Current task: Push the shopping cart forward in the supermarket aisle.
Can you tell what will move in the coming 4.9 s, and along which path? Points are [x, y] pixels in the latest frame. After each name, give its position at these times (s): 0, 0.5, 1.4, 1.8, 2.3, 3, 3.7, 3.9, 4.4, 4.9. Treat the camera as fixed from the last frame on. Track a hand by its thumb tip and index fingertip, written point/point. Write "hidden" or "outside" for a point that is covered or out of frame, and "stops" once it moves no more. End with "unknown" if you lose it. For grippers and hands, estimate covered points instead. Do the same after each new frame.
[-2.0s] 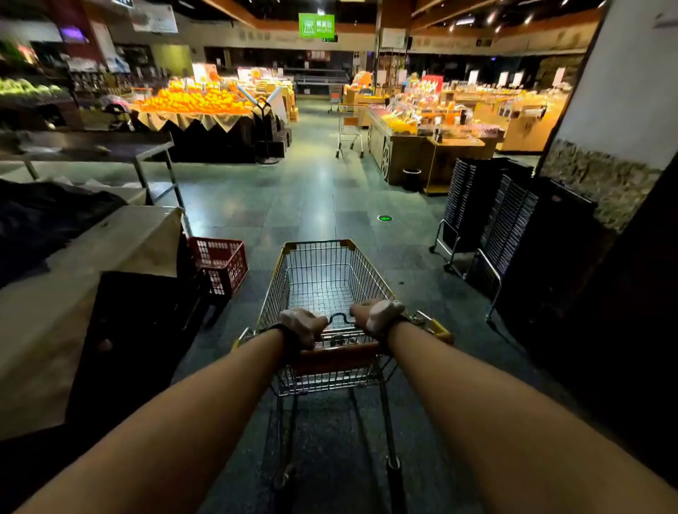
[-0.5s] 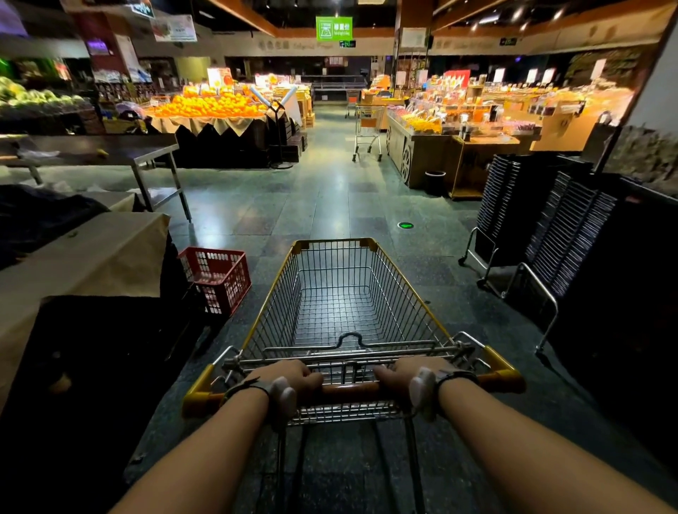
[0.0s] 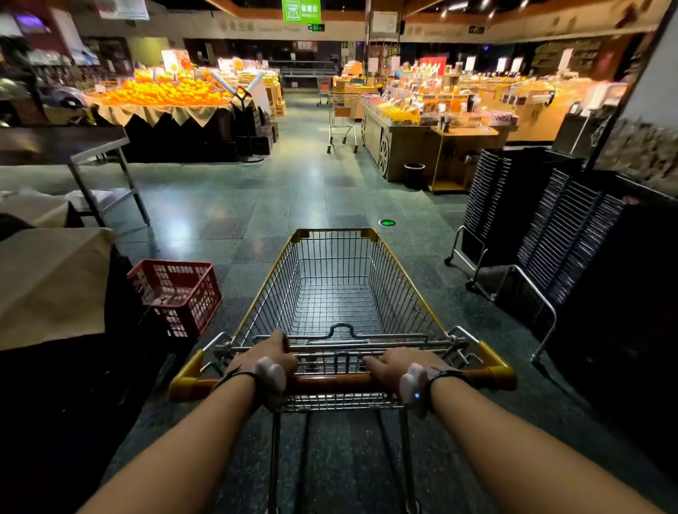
yellow-trimmed wire shopping cart: [337, 313] [339, 238] [345, 168] [346, 152] [353, 137] [355, 123] [354, 114] [356, 112] [357, 107] [353, 103]
left hand: [294, 361]/[289, 352] [319, 272]/[316, 256] [331, 180]/[329, 179] [335, 162]/[333, 161] [342, 145]/[341, 145] [346, 129]/[345, 129] [346, 118]/[345, 119] [348, 115]/[347, 116] [351, 111]/[349, 112] [349, 106]/[347, 108]
right hand: [366, 361]/[380, 379] [363, 262]/[374, 243] [357, 179]/[363, 177] [357, 160]/[363, 160] [362, 143]/[366, 143] [362, 127]/[365, 127] [360, 118]/[362, 118] [361, 115]/[363, 116] [362, 110]/[364, 111] [358, 106]/[360, 107]

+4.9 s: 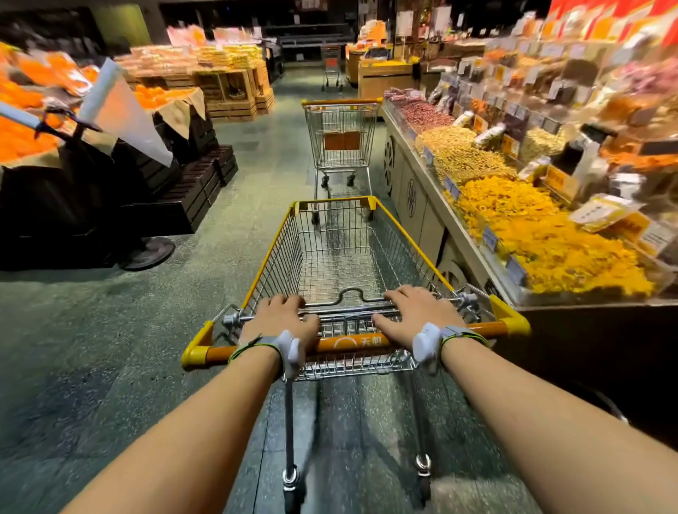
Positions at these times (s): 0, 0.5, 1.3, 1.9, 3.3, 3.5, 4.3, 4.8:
yellow-trimmed wire shopping cart: [342, 279] [348, 193] [341, 136] [342, 119] [339, 117] [340, 120] [347, 200] [347, 200]
yellow-trimmed wire shopping cart: [341, 137] [341, 137] [341, 137] [341, 137] [341, 137] [341, 137] [338, 84] [338, 84]
left hand: [309, 313]/[303, 305] [324, 210]/[320, 210] [326, 146]/[321, 148] [329, 129]/[323, 133] [327, 97]/[323, 100] [330, 94]/[325, 94] stops
right hand: [373, 315]/[384, 292] [366, 213]/[375, 204] [352, 145]/[359, 144] [351, 129]/[357, 129] [348, 94]/[351, 97] stops

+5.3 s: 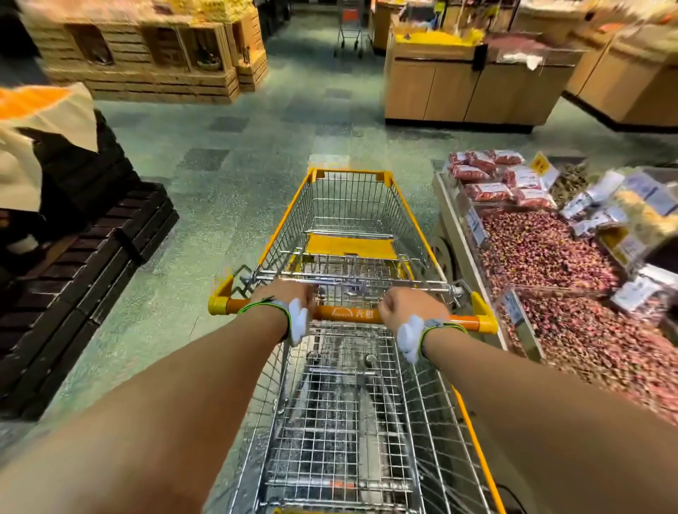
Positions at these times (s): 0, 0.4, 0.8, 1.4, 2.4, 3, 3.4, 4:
yellow-trimmed wire shopping cart: [344, 397] [344, 397] [344, 397] [344, 397] outside [341, 500] [338, 405] [338, 278]
yellow-trimmed wire shopping cart: [351, 254] [356, 284] [361, 320] [361, 405] [350, 442] [347, 409] [344, 332] [339, 229]
left hand: [306, 306]/[300, 309] [319, 338]/[310, 337] [313, 384]/[299, 385] outside/[309, 492] outside outside/[291, 482] [299, 499]/[308, 395] [306, 328]/[309, 270]
right hand: [382, 301]/[395, 311] [395, 343]/[404, 353] [378, 411]/[398, 420] outside/[378, 490] outside outside/[380, 483] [391, 503]/[387, 391] [368, 327]/[362, 264]

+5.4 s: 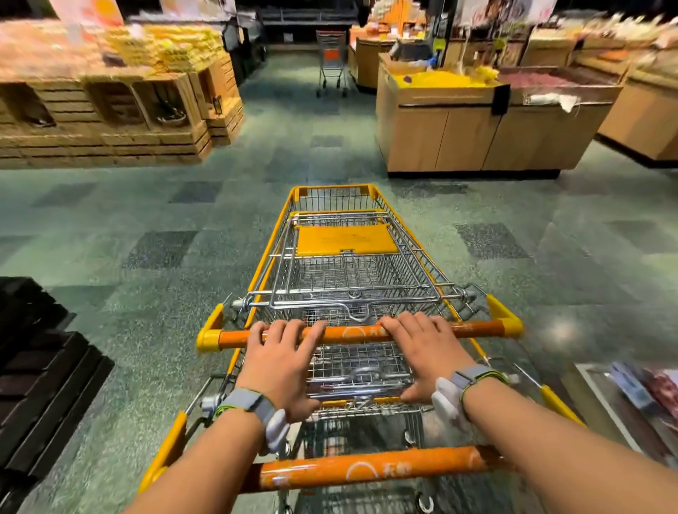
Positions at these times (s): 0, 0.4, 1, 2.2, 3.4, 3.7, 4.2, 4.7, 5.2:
yellow-trimmed wire shopping cart: [350, 334] [340, 235] [326, 159] [321, 96] [326, 66] [326, 61] [329, 55] [333, 49] [335, 44]
yellow-trimmed wire shopping cart: [345, 273] [338, 194] [326, 132] [321, 80] [326, 55] [326, 51] [328, 46] [333, 41] [335, 37]
left hand: [315, 422]/[312, 331] [311, 284]/[309, 234] [306, 186]/[307, 159] [309, 109]/[309, 95] [318, 75]/[317, 67] [318, 70]/[318, 61] [322, 63]/[322, 55] [327, 57]/[326, 50] [329, 50]/[329, 46]
right hand: [392, 393]/[381, 313] [365, 276]/[360, 224] [343, 183]/[341, 150] [332, 112]/[334, 98] [333, 76]/[332, 63] [333, 70]/[332, 57] [335, 63]/[334, 52] [339, 56]/[338, 47] [341, 51]/[340, 44]

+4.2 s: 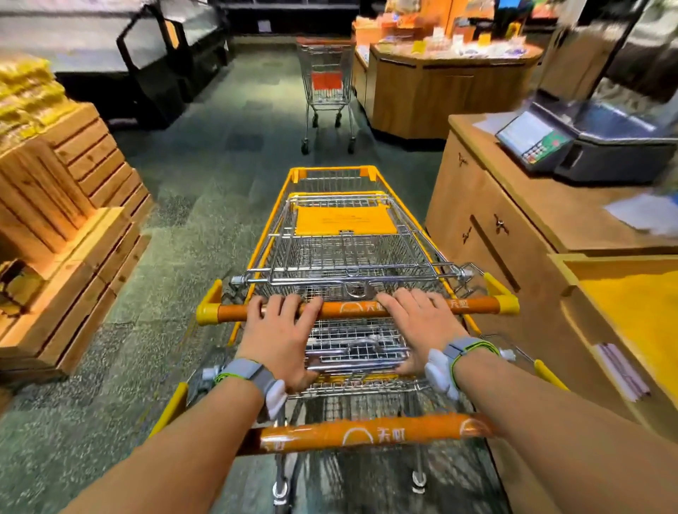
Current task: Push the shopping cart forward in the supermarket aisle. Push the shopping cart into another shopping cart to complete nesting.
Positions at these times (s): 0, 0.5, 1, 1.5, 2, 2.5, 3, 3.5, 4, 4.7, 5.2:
yellow-trimmed wire shopping cart: [347, 309] [354, 185] [351, 126] [346, 93] [342, 72] [336, 60] [335, 57] [336, 149] stops
yellow-trimmed wire shopping cart: [345, 252] [352, 149] [348, 101] [345, 72] [341, 55] [335, 45] [334, 43] [335, 136] stops
orange-trimmed wire shopping cart: [326, 77] [326, 77] [326, 77] [326, 77] [326, 77] [326, 77] [326, 77] [326, 77] [326, 77] [326, 26] [325, 27]
left hand: [313, 382]/[310, 304] [331, 226]/[327, 185] [334, 151]/[330, 131] [332, 111]/[328, 95] [330, 87]/[327, 75] [327, 71]/[323, 61] [323, 70]/[322, 58] [324, 30]/[321, 35] [320, 28]/[317, 27] [318, 39]/[316, 37] [312, 39]/[313, 34]
right hand: [389, 373]/[377, 292] [379, 219]/[371, 175] [372, 152]/[366, 123] [361, 109]/[355, 88] [349, 70]/[352, 76] [346, 73]/[342, 55] [344, 69]/[341, 54] [333, 37]/[333, 40] [327, 30]/[330, 31] [333, 34]/[336, 32] [333, 36]/[335, 35]

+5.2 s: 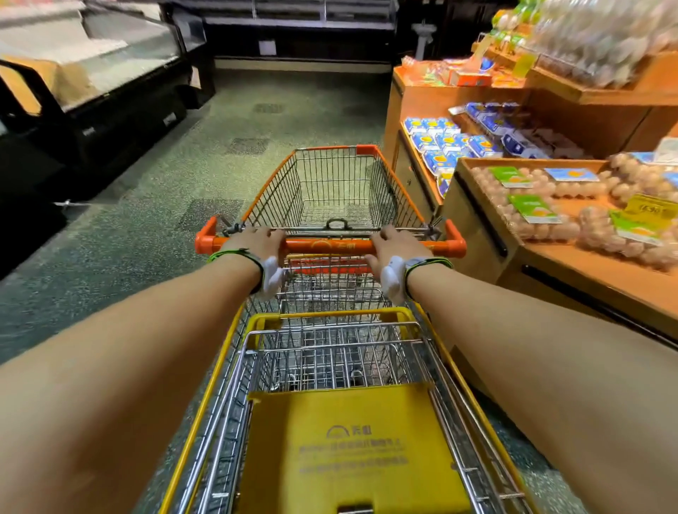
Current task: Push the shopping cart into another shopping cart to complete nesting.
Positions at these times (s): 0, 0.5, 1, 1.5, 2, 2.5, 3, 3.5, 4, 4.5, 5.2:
yellow-trimmed wire shopping cart: [347, 415] [347, 415] [347, 415] [347, 415] [347, 415] [347, 415] [347, 415] [338, 401] [345, 398] [340, 389] [334, 353]
orange-trimmed wire shopping cart: [334, 210] [328, 211] [324, 227] [316, 253] [319, 294] [323, 321] [325, 317] [328, 296] [332, 290] [330, 287] [327, 266]
left hand: [267, 275]/[275, 238] [275, 275]/[274, 246] [285, 294]/[275, 285] [287, 364]/[265, 348] [330, 491]/[269, 403] outside/[261, 437] outside/[260, 428] outside outside outside outside
right hand: [368, 257]/[377, 240] [374, 270]/[377, 252] [367, 301]/[384, 288] [358, 369]/[390, 332] [365, 463]/[407, 377] outside/[419, 409] outside/[416, 400] [367, 466]/[409, 364] [375, 439]/[408, 367] [375, 432]/[407, 360] [372, 384]/[399, 330]

